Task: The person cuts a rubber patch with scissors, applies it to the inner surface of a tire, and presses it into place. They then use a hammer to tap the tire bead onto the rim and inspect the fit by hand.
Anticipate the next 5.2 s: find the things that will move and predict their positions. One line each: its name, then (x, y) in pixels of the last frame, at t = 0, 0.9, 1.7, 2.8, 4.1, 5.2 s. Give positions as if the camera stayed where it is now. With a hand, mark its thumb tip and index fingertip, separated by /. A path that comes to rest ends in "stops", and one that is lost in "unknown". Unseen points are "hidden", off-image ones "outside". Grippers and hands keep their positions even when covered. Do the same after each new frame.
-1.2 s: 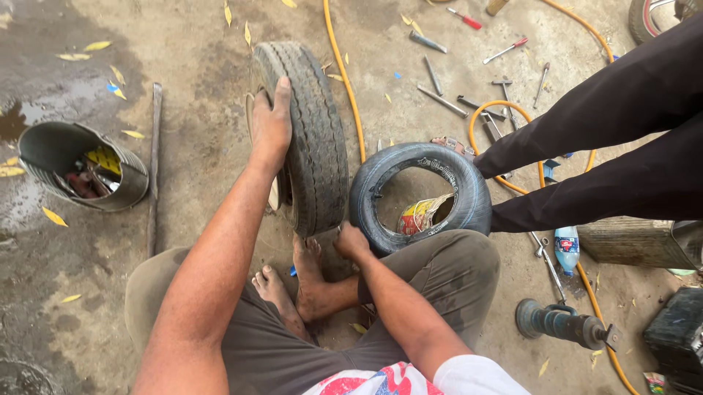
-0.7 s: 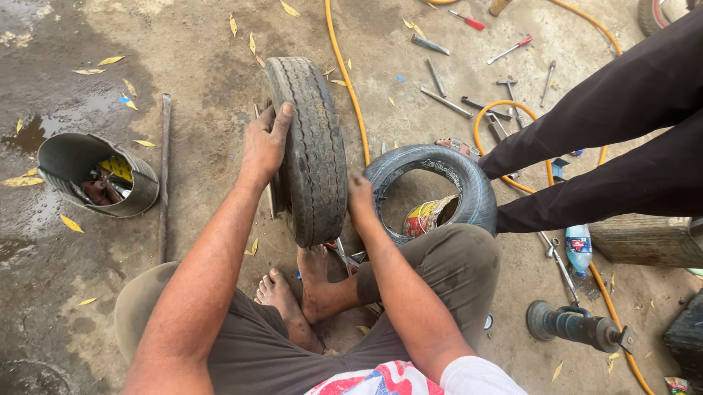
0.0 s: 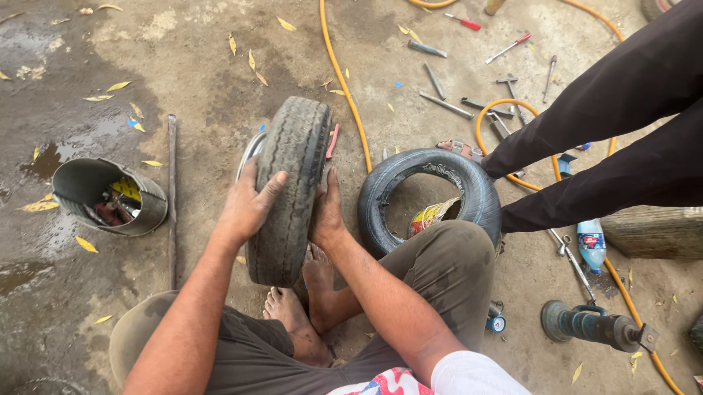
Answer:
worn black tire on metal rim: (286, 192) (295, 170) (293, 167) (294, 174) (286, 189) (284, 185)
left hand: (284, 176)/(255, 153) (266, 126)/(246, 123) (262, 119)/(242, 119) (278, 134)/(252, 130) (264, 134)/(237, 127) (262, 134)/(234, 131)
right hand: (340, 171)/(289, 174) (282, 176)/(254, 163) (238, 214)/(232, 182) (279, 194)/(254, 178) (239, 224)/(228, 206) (272, 178)/(244, 170)

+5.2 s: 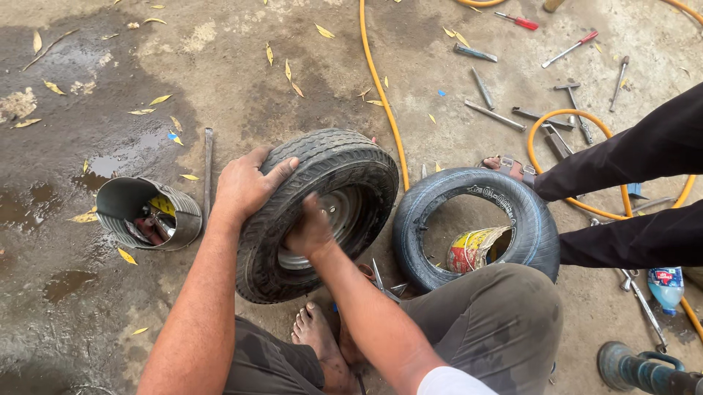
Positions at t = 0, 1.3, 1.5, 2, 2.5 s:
worn black tire on metal rim: (317, 215) (332, 203) stops
left hand: (297, 164)/(268, 157) (301, 158)/(285, 171) (299, 156)/(282, 171) (299, 156)/(282, 170) (305, 155)/(288, 162)
right hand: (306, 208)/(277, 194) (338, 202)/(307, 181) (273, 271)/(272, 225) (275, 272)/(267, 232) (287, 248)/(278, 213)

